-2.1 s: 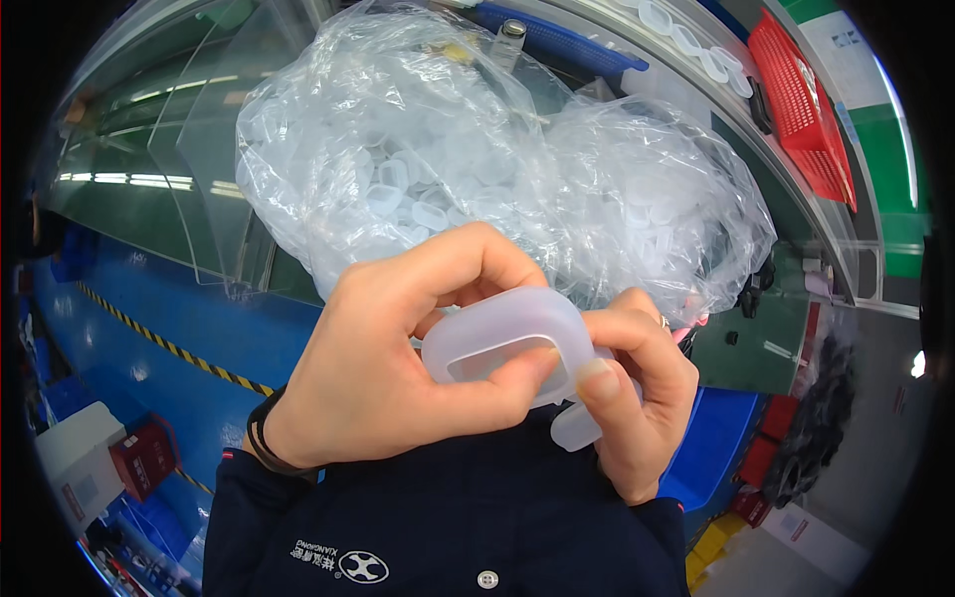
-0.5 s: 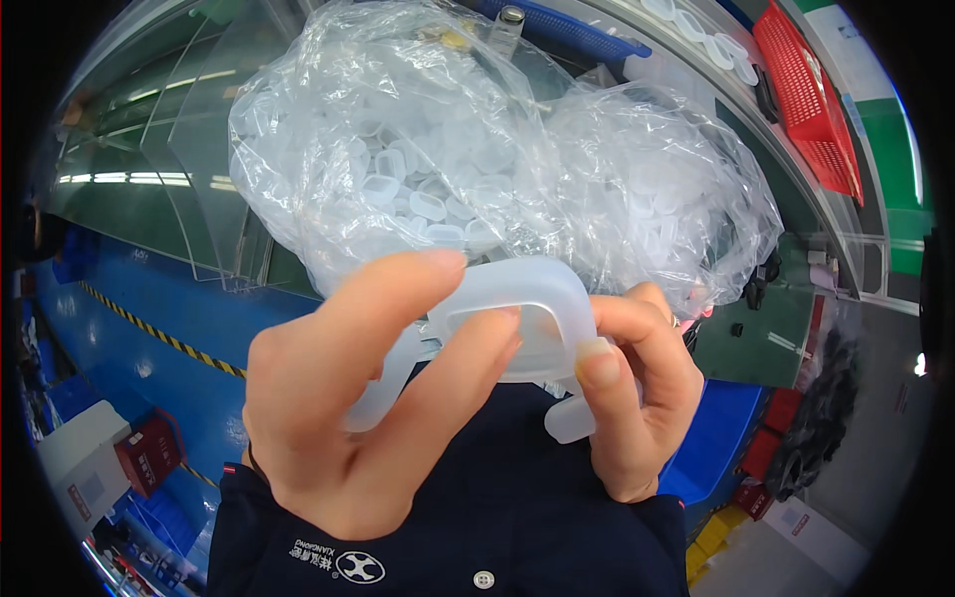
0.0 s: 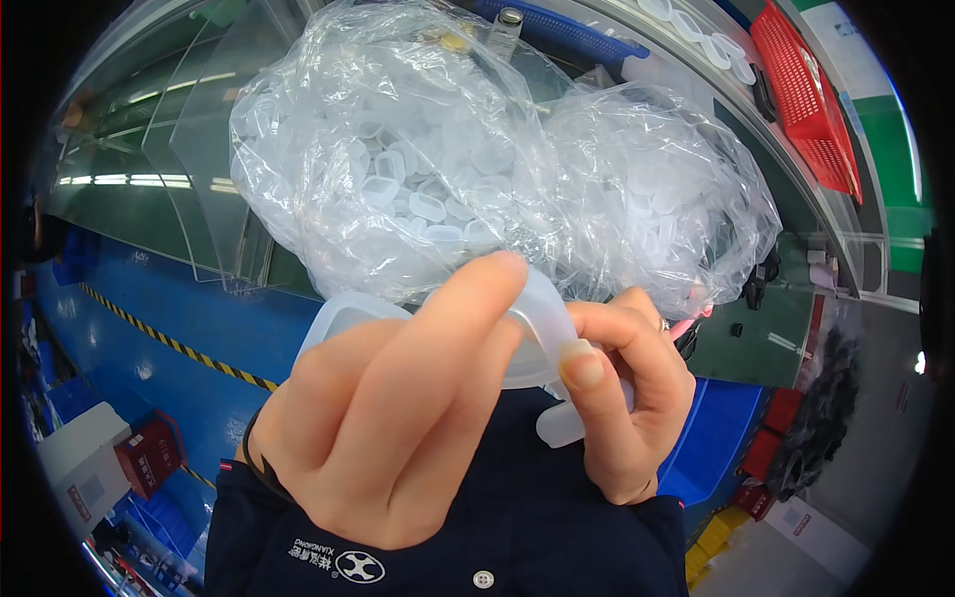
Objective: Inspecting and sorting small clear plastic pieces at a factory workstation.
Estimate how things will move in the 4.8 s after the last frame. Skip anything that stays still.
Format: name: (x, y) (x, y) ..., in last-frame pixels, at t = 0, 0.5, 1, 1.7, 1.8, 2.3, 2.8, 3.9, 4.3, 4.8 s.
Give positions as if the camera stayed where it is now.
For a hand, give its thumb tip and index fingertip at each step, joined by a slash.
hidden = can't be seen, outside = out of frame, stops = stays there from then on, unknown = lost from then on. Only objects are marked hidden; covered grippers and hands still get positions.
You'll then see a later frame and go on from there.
translucent rounded plastic case: (534, 324) (521, 371) (471, 378) (449, 377) (505, 381) (518, 353) (551, 401) (553, 361) (533, 308) (568, 345)
translucent rounded plastic case: (346, 321) (215, 379) (273, 372) hidden hidden hidden (391, 436) (409, 349) (415, 321) (388, 357)
bunch of translucent plastic cases: (564, 421) (591, 442) (555, 451) (575, 419) (580, 424) (581, 432) (602, 498) (597, 448) (589, 400) (592, 447)
left hand: (467, 328)/(492, 318) (210, 321)/(212, 326) (270, 337)/(271, 334) (513, 393)/(483, 333) (479, 321)/(496, 332) (389, 362)/(381, 278) (477, 492)/(471, 255) (358, 283)/(362, 252) (467, 354)/(519, 316) (411, 296)/(434, 260)
right hand: (545, 357)/(558, 323) (572, 390)/(573, 346) (516, 411)/(533, 360) (508, 420)/(538, 368) (517, 413)/(548, 359) (579, 375)/(570, 329) (579, 469)/(582, 385) (597, 375)/(566, 338) (586, 344)/(561, 299) (567, 417)/(570, 340)

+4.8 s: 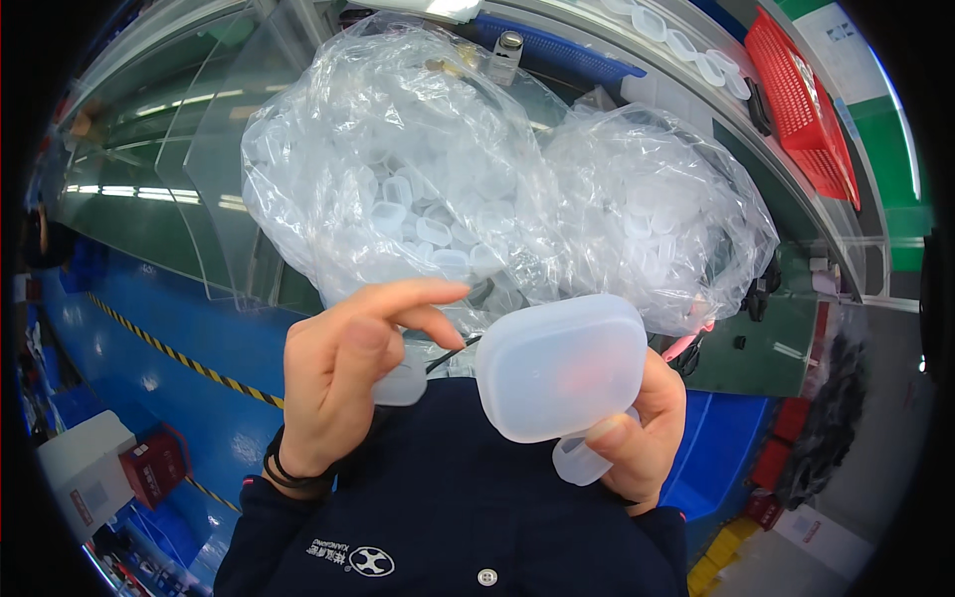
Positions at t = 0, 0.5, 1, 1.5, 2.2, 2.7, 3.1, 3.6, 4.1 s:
translucent rounded plastic case: (561, 367) (538, 366) hidden hidden hidden hidden hidden hidden hidden
translucent rounded plastic case: (400, 379) (396, 389) (428, 344) (460, 302) (530, 341) (535, 353) (544, 351) (573, 337) (537, 332)
left hand: (421, 326)/(440, 291) (488, 387)/(478, 284) (414, 304)/(413, 244) (472, 329)/(482, 247) (513, 421)/(494, 269) (486, 423)/(477, 279) (456, 330)/(457, 333) (441, 228)/(427, 188) (439, 252)/(440, 220)
right hand: (560, 431)/(563, 363) (534, 433)/(554, 366) (662, 246)/(676, 232) (637, 278)/(645, 225) (593, 410)/(611, 278) (576, 420)/(605, 285) (581, 407)/(608, 249) (620, 331)/(602, 284) (581, 321)/(556, 287)

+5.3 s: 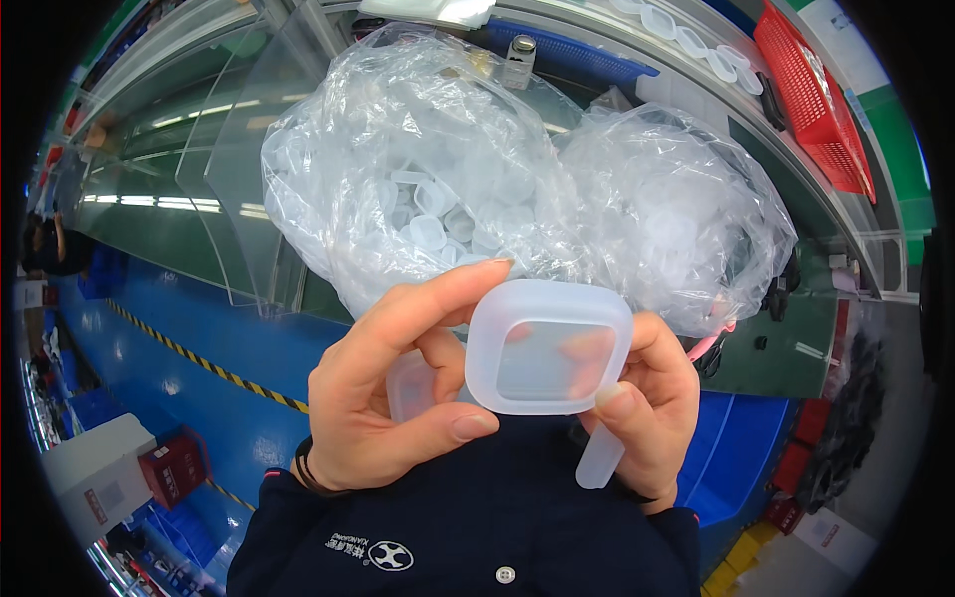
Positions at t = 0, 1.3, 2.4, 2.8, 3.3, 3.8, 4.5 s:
translucent rounded plastic case: (600, 455) (569, 454) (567, 489) (551, 491) (563, 486) (576, 465) (604, 462)
translucent rounded plastic case: (548, 346) (554, 371) (537, 394) (506, 404) (524, 405) (552, 374) (568, 365)
translucent rounded plastic case: (410, 387) (427, 398) (323, 360) (415, 395) (397, 394) (381, 393) (396, 409)
left hand: (487, 418)/(463, 255) (521, 377)/(519, 310) (354, 341)/(342, 290) (510, 403)/(521, 337) (492, 424)/(540, 340) (454, 425)/(435, 287) (396, 380)/(412, 334)
right hand: (584, 396)/(581, 340) (553, 417)/(573, 371) (570, 455)/(570, 395) (518, 468)/(545, 420) (550, 447)/(565, 402) (570, 444)/(589, 386) (625, 382)/(603, 377)

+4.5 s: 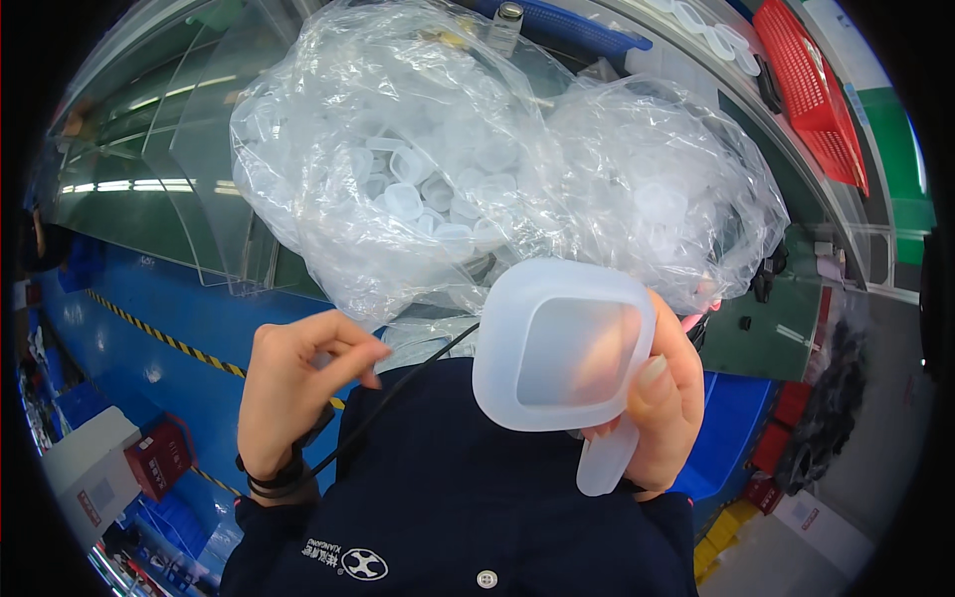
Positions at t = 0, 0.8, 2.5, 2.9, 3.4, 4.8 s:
translucent rounded plastic case: (606, 457) (593, 460) (596, 441) (596, 444) (562, 436) (585, 445)
translucent rounded plastic case: (564, 345) (556, 349) (554, 335) (559, 343) (515, 323) (545, 302)
translucent rounded plastic case: (367, 397) (389, 420) (395, 369) (424, 410) (416, 329) (448, 373)
left hand: (369, 359)/(387, 308) (436, 366)/(452, 272) (456, 444)/(473, 213) (424, 418)/(473, 238) (505, 291)/(531, 245) (540, 420)/(483, 213)
right hand: (631, 366)/(603, 360) (635, 355)/(582, 352) (622, 378)/(595, 333) (638, 383)/(608, 345) (563, 376)/(557, 353) (579, 386)/(613, 239)

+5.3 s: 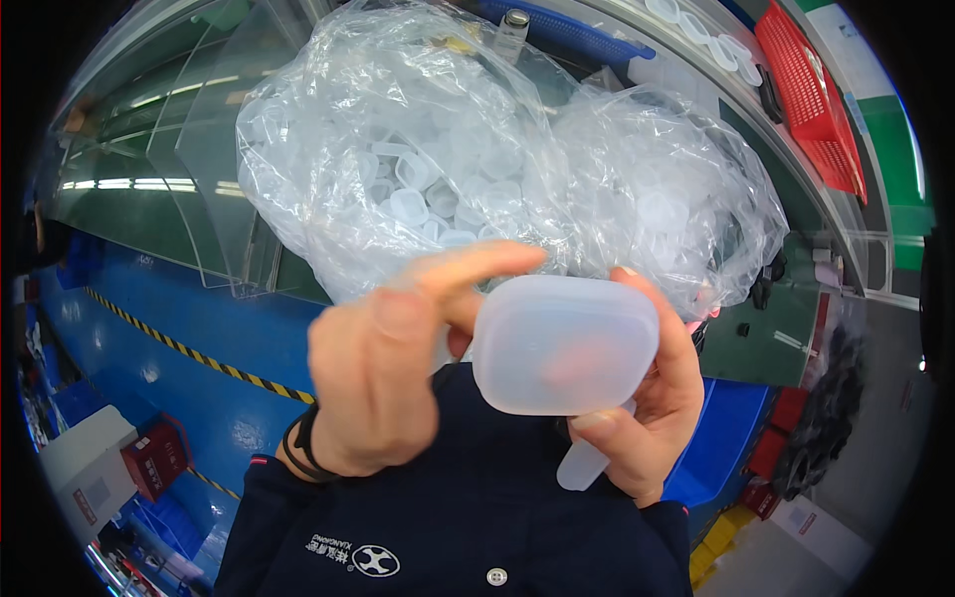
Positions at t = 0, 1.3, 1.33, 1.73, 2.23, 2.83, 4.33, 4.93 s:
translucent rounded plastic case: (585, 460) (593, 415) (585, 415) (583, 410) (603, 446) (606, 448) (595, 441) (592, 444)
translucent rounded plastic case: (566, 345) (548, 355) (536, 356) (590, 340) (559, 415) (580, 420) (635, 377) (628, 380)
translucent rounded plastic case: (445, 348) (457, 288) (464, 289) (504, 311) (537, 335) (548, 349) (543, 345) (548, 338)
left hand: (438, 287)/(486, 262) (421, 305)/(438, 179) (432, 320)/(442, 175) (516, 337)/(521, 261) (450, 294)/(419, 186) (492, 423)/(482, 235) (485, 378)/(462, 251) (511, 285)/(545, 233)
right hand: (562, 423)/(617, 264) (594, 346)/(560, 300) (581, 342)/(547, 301) (542, 370)/(555, 280) (556, 408)/(555, 320) (564, 418)/(567, 329) (570, 404)/(591, 326) (567, 396)/(590, 333)

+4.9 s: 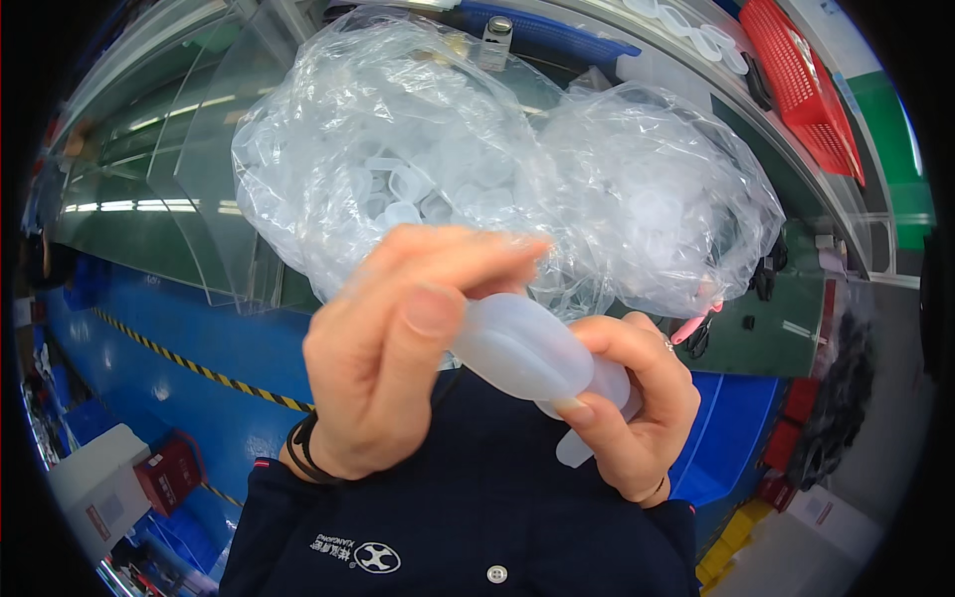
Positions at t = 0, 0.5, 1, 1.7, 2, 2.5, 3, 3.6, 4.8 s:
left hand: (477, 299)/(514, 246) (323, 211)/(332, 170) (368, 244)/(385, 209) (427, 289)/(442, 261) (444, 261)/(458, 235) (479, 267)/(494, 243) (463, 301)/(493, 259) unknown
right hand: (549, 401)/(569, 339) (670, 207)/(684, 190) unknown

